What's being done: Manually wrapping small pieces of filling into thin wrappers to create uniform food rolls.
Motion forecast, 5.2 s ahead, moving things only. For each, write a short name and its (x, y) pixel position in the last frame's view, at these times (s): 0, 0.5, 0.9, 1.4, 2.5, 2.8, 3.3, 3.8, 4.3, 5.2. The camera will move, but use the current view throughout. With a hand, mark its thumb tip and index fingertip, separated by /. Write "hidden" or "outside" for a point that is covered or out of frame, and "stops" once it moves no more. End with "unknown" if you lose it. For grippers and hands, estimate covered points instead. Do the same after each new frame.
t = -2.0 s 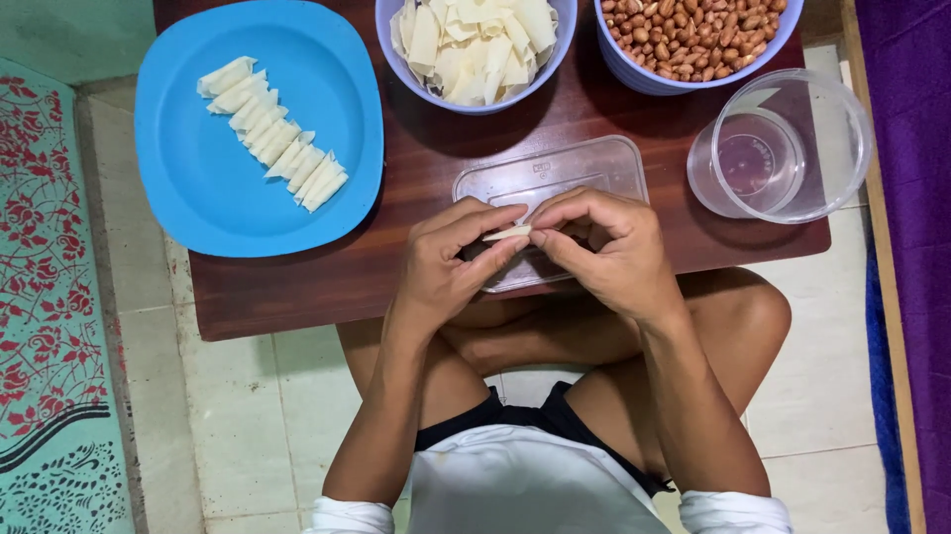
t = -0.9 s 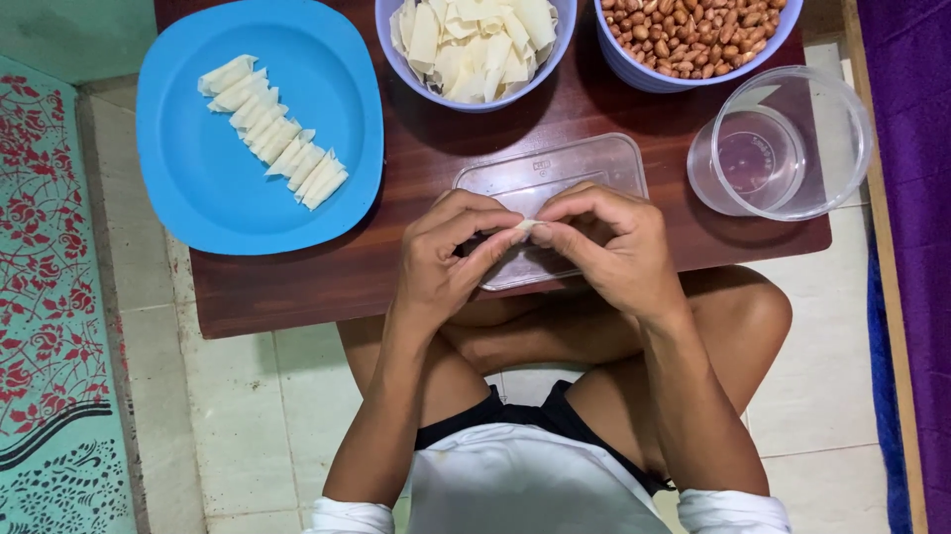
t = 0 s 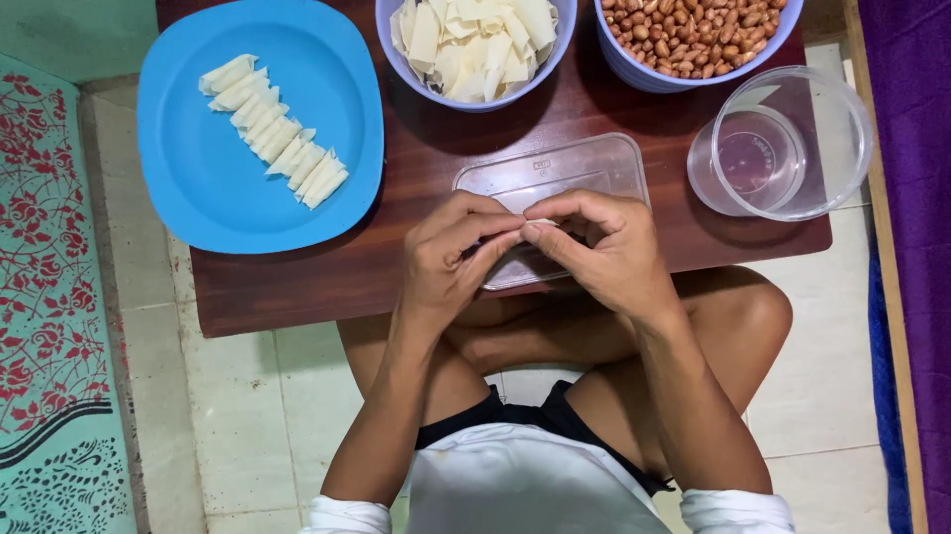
rolled pale wrapper: (535, 224) (528, 226) (537, 225) (533, 223) (528, 230) (512, 238) (390, 252) (397, 268) (497, 238) (502, 226)
left hand: (524, 229)/(525, 219) (530, 238)/(522, 203) (523, 232)/(527, 217) (500, 219)/(505, 211) (517, 235)/(523, 222) (517, 241)/(525, 227) (384, 256)/(392, 242) (409, 277)/(401, 249) (511, 253)/(505, 220) (502, 230)/(500, 214)
right hand: (529, 233)/(527, 213) (547, 226)/(551, 214) (533, 233)/(531, 214) (539, 230)/(540, 221) (548, 223)/(548, 217) (528, 236)/(528, 230) (402, 256)/(392, 248) (416, 275)/(417, 268) (516, 246)/(520, 241) (551, 219)/(554, 209)

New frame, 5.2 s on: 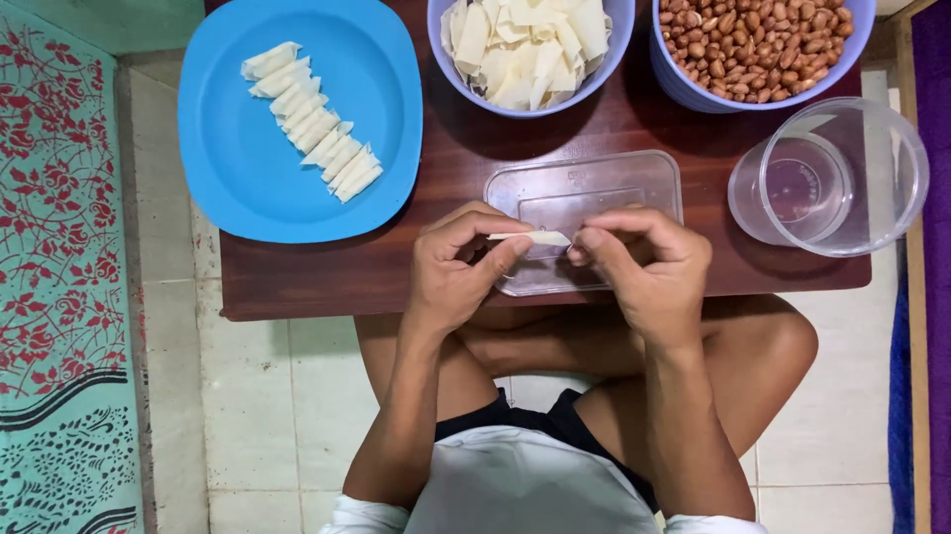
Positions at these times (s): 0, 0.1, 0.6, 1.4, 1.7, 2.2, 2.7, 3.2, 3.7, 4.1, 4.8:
rolled pale wrapper: (532, 237) (538, 242) (538, 246) (530, 241) (535, 243) (533, 245) (540, 247) (570, 243) (580, 229) (412, 217) (244, 50)
left hand: (533, 242)/(531, 226) (539, 248)/(538, 234) (544, 249)/(545, 239) (544, 244)/(545, 232) (540, 256)/(530, 220) (546, 252)/(542, 236) (515, 241)/(514, 234) (569, 256)/(575, 247) (557, 246)/(561, 239) (295, 213)/(323, 213) (227, 63)/(225, 55)
right hand: (582, 234)/(587, 224) (573, 226)/(572, 210) (549, 254)/(554, 239) (537, 243)/(539, 239) (537, 247)/(538, 241) (536, 252)/(539, 245) (537, 253)/(536, 245) (572, 254)/(568, 253) (579, 240)/(572, 237) (422, 227)/(415, 217) (264, 36)/(271, 41)

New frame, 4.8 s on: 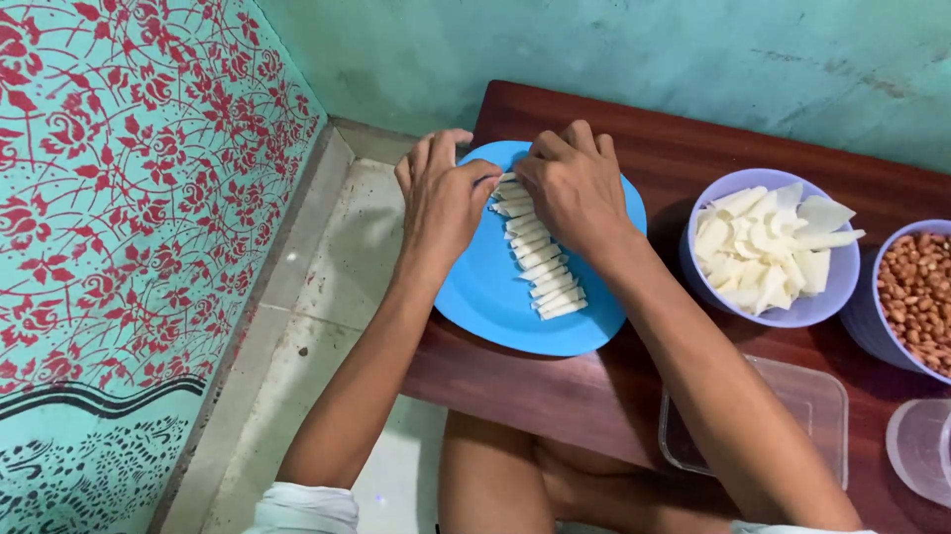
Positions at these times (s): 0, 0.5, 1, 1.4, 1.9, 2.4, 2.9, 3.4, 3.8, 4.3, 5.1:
thin pale wrapper sheet: hidden hidden hidden hidden hidden hidden hidden (861, 379) (811, 439) (772, 420) (772, 421)
left hand: (491, 181)/(492, 175) (494, 186)/(492, 183) (524, 210)/(523, 200) (686, 369)/(694, 358) (747, 442)/(769, 381) (771, 306)/(793, 287) (778, 257)/(781, 252) (855, 383)/(861, 382) (807, 438)/(817, 427) (760, 413)/(763, 405) (755, 405)/(766, 402)
right hand: (526, 172)/(528, 176) (529, 178)/(524, 181) (574, 196)/(561, 195) (722, 371)/(711, 354) (774, 416)/(766, 405) (832, 354)/(853, 318) (811, 343)/(803, 323) (821, 408)/(898, 368) (823, 439)/(824, 439) (789, 424)/(803, 405) (809, 419)/(790, 414)

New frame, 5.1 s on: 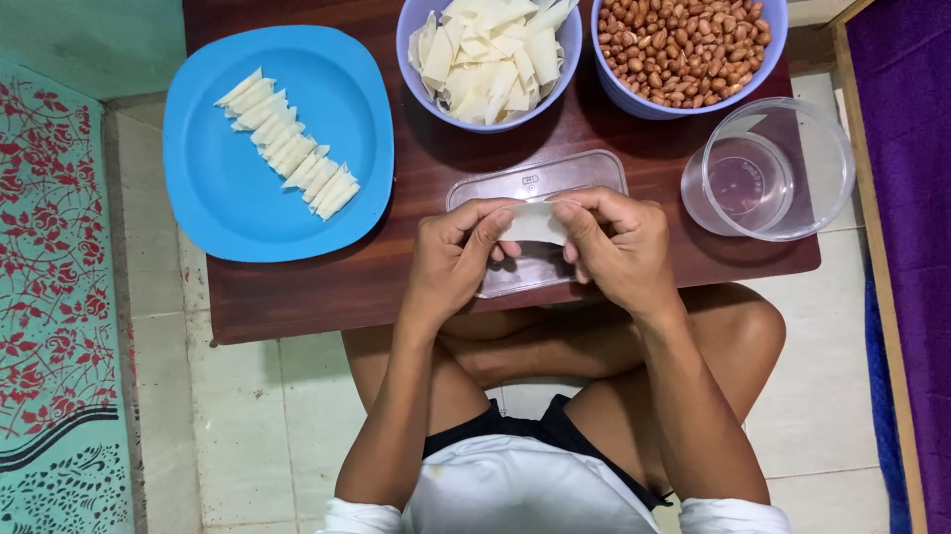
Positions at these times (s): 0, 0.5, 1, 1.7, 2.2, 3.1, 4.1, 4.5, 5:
thin pale wrapper sheet: (532, 223) (529, 226) (519, 235) (525, 232) (524, 235) (514, 235) (523, 243) (524, 233) (529, 237)
left hand: (506, 214)/(524, 207) (522, 242)/(512, 192) (520, 226)/(524, 214) (519, 241)/(511, 188) (513, 235)/(526, 222) (530, 232)/(529, 204) (529, 242)/(530, 217) (516, 221)/(526, 214) (517, 223)/(527, 216)
right hand: (562, 206)/(549, 209) (563, 235)/(542, 222) (545, 237)/(552, 222) (563, 225)/(552, 234) (560, 225)/(542, 226) (546, 234)/(533, 251) (556, 227)/(545, 201) (540, 230)/(537, 202) (552, 214)/(550, 214)

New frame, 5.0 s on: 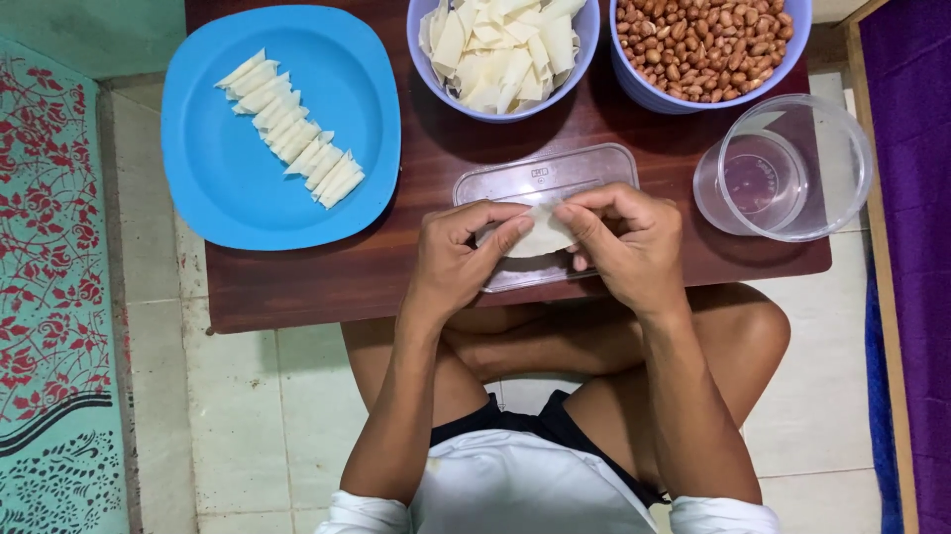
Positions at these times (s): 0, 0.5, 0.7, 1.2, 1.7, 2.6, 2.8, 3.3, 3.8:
thin pale wrapper sheet: (539, 231) (538, 239) (534, 234) (527, 236) (545, 219) (550, 220) (539, 244) (528, 249) (528, 225)
left hand: (529, 217)/(539, 210) (534, 220)/(541, 212) (527, 218)/(534, 212) (539, 231)/(536, 216) (534, 227)/(537, 223) (538, 237)/(526, 227) (534, 219)/(533, 226) (525, 213)/(528, 212) (501, 209)/(504, 209)
right hand: (564, 209)/(561, 209) (557, 218)/(565, 223) (557, 213)/(548, 215) (547, 218)/(544, 220) (584, 196)/(581, 191) (571, 198)/(564, 197) (542, 213)/(535, 211) (531, 228)/(521, 230) (544, 220)/(547, 203)

